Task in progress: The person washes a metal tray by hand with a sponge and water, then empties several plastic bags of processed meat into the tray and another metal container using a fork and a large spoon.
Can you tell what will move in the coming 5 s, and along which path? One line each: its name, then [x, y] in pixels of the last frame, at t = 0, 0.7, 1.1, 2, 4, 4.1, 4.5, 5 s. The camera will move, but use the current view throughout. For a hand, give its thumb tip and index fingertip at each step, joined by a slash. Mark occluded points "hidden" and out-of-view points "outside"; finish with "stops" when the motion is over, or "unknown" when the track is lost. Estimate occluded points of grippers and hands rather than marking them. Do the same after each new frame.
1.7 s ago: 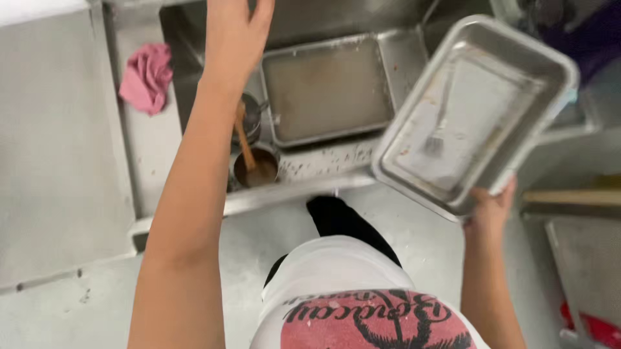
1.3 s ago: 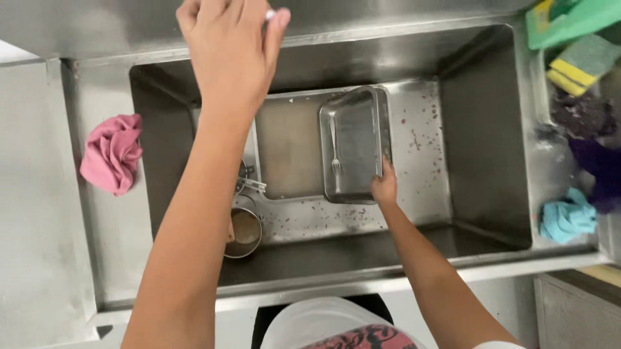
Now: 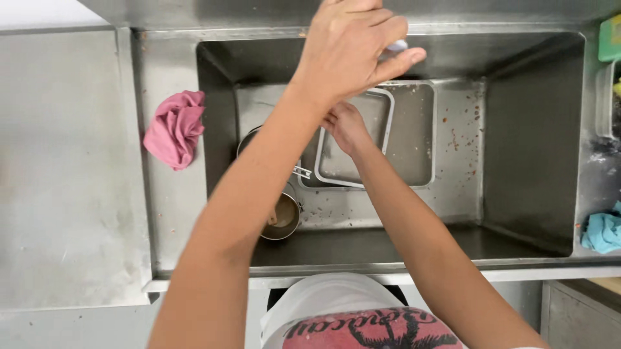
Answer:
deep rectangular metal tray: [356, 139] [348, 133] [348, 133] [348, 133] [348, 133] [348, 133] [343, 133] [362, 132]
yellow and green sponge: hidden hidden hidden hidden [329, 103] [337, 101] [293, 163] [273, 193]
white plastic tap handle: [396, 46] [370, 32] stops
left hand: [418, 42]/[391, 38] [344, 51]/[348, 55] [328, 76]/[325, 72] [328, 118]/[339, 108] [336, 99]/[325, 84] [344, 89]/[330, 87] [289, 134]/[288, 150] [274, 176]/[272, 182]
right hand: [328, 104]/[324, 103] [308, 53]/[314, 55] [313, 39]/[303, 27] [368, 134]/[356, 124] [354, 99]/[353, 104] [371, 138]/[372, 139] [362, 164]/[374, 157] [389, 159]/[398, 152]

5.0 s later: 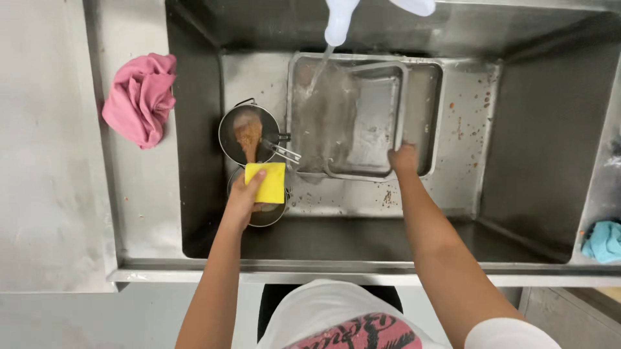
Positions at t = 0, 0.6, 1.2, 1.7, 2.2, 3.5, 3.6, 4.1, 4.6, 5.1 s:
metal fork: hidden hidden [313, 82] [326, 55] [346, 109] [323, 68] [323, 79] [342, 112] [337, 129] [337, 106]
yellow and green sponge: [265, 182] [268, 211] [255, 160] [336, 67] [297, 28] [321, 108] [323, 119] [269, 140] [322, 51] [319, 51]
left hand: [266, 169]/[263, 175] [263, 201]/[264, 199] [246, 157]/[246, 148] [329, 63]/[319, 64] outside/[286, 9] [332, 91]/[334, 104] [333, 100]/[331, 117] [282, 142]/[278, 123] [357, 58]/[328, 44] [341, 43]/[337, 36]
right hand: [392, 150]/[403, 143] [355, 132]/[350, 130] [311, 77]/[307, 67] [340, 80]/[323, 73] [349, 105]/[341, 98] [318, 12]/[312, 36] [325, 9]/[316, 33] [339, 8]/[306, 42] [339, 53]/[320, 86] [334, 113]/[320, 108]

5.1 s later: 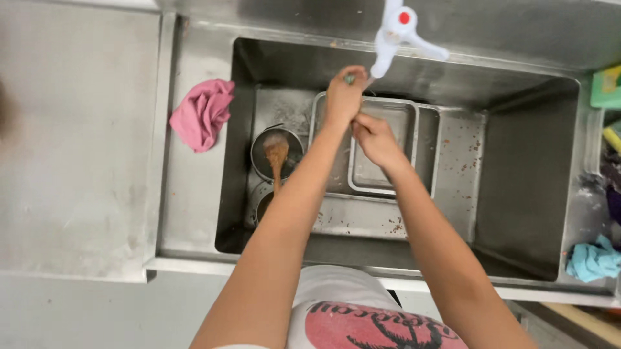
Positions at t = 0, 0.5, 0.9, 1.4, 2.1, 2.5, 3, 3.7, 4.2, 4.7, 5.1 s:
deep rectangular metal tray: [384, 146] [384, 146] [384, 146] [384, 146] [384, 146] [384, 146] [384, 146] [384, 146] [402, 149] [399, 149] [406, 156]
metal fork: [362, 117] [359, 109] [368, 78] [215, 183] [159, 191] [183, 172] [129, 181] [114, 184] stops
yellow and green sponge: [350, 79] [360, 115] [332, 171] [257, 226] [258, 234] [260, 233] [261, 248] [261, 230] [275, 231] [285, 232] [296, 222]
left hand: [368, 73]/[364, 69] [358, 90]/[359, 109] [337, 161]/[335, 175] [239, 210]/[254, 212] [253, 228]/[254, 217] [256, 228]/[255, 218] [252, 222]/[254, 213] [258, 225]/[258, 221] [272, 224]/[271, 218] [283, 228]/[281, 222] [294, 217]/[291, 211]
right hand: [356, 125]/[346, 121] [365, 97]/[357, 99] [375, 56]/[361, 73] [210, 179]/[209, 164] [170, 198]/[159, 191] [176, 183]/[175, 177] [127, 187]/[126, 181] [373, 194]/[369, 204] [392, 176]/[386, 180] [384, 189]/[382, 193] [407, 199]/[418, 198]

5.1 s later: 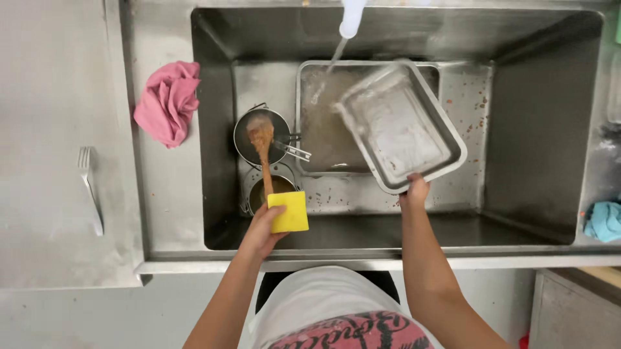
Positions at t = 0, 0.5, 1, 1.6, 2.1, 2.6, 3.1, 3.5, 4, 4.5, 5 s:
deep rectangular metal tray: [402, 126] [333, 71] [357, 95] [400, 106] [406, 104] [426, 108] [456, 63] [420, 73] [430, 73] [405, 101] [397, 125]
yellow and green sponge: [287, 211] [262, 218] [279, 186] [381, 166] [348, 122] [343, 122] [373, 159] [372, 165] [395, 166] [368, 163] [342, 151]
left hand: [284, 207]/[281, 200] [255, 214]/[254, 200] [273, 192]/[266, 170] [371, 153]/[376, 131] [347, 137]/[356, 124] [347, 126]/[352, 118] [372, 162]/[378, 152] [359, 163]/[368, 154] [396, 166]/[397, 161] [369, 159]/[373, 154] [344, 144]/[349, 141]
right hand: [407, 172]/[419, 169] [349, 130]/[342, 127] [380, 154]/[375, 146] [414, 154]/[428, 149] [420, 163]/[441, 154] [442, 166]/[458, 153] [401, 128]/[394, 124] [384, 152]/[399, 135] [403, 148]/[387, 141] [409, 170]/[402, 155] [411, 178]/[403, 161]

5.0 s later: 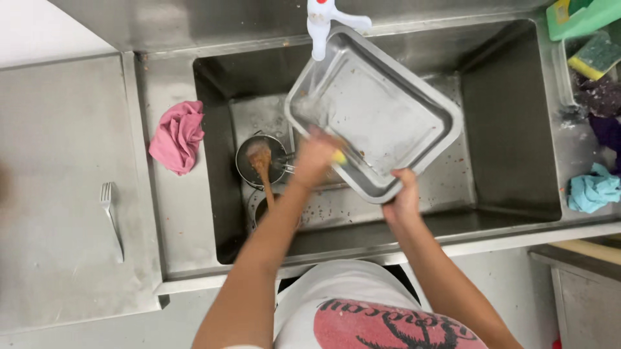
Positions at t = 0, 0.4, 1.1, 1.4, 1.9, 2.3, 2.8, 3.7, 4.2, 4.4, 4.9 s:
deep rectangular metal tray: [374, 114] [427, 67] [382, 80] [370, 80] [351, 116] [330, 103] [321, 114] [334, 132] [353, 121] [355, 118] [349, 111]
yellow and green sponge: [335, 153] [358, 141] [355, 165] [336, 157] [300, 140] [279, 132] [256, 96] [340, 109] [345, 140] [351, 136] [378, 169]
left hand: [335, 147]/[339, 144] [355, 145]/[357, 140] [353, 164]/[358, 162] [331, 154]/[336, 151] [290, 139]/[298, 134] [273, 126]/[278, 123] [251, 114]/[254, 100] [337, 122]/[342, 108] [347, 152]/[349, 141] [347, 146]/[354, 136] [376, 176]/[381, 169]
right hand: [396, 162]/[389, 151] [406, 128]/[405, 129] [372, 142]/[382, 126] [384, 145]/[422, 122] [394, 158]/[395, 155] [380, 135]/[380, 137] [364, 160]/[364, 154] [371, 178]/[383, 152] [385, 171]/[401, 144] [389, 170]/[403, 146] [391, 161]/[400, 140]

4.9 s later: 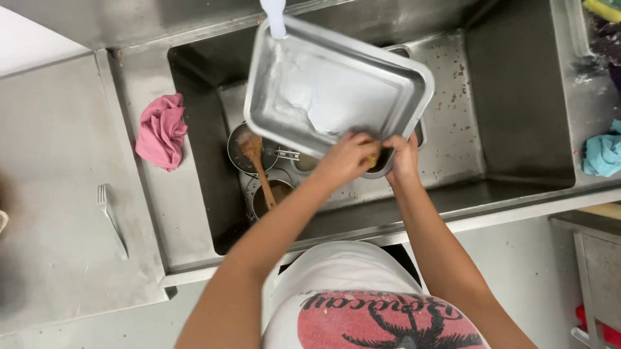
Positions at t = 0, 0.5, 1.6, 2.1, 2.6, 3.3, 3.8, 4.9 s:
deep rectangular metal tray: [338, 95] [314, 86] [308, 100] [329, 97] [305, 84] [319, 90] [326, 102] [329, 102]
yellow and green sponge: [371, 155] [291, 149] [316, 92] [329, 103] [338, 138] hidden hidden hidden
left hand: [369, 162]/[374, 155] [282, 143]/[288, 136] [326, 106]/[325, 90] [333, 122]/[330, 106] [326, 130]/[328, 133] [354, 91]/[350, 89] [321, 76]/[318, 54] [344, 86]/[334, 66]
right hand: [386, 144]/[395, 121] [372, 112]/[371, 115] [366, 119]/[363, 124] [386, 119]/[384, 125] [359, 104]/[356, 108] [389, 104]/[373, 125] [387, 113]/[377, 133] [377, 100]/[365, 119]

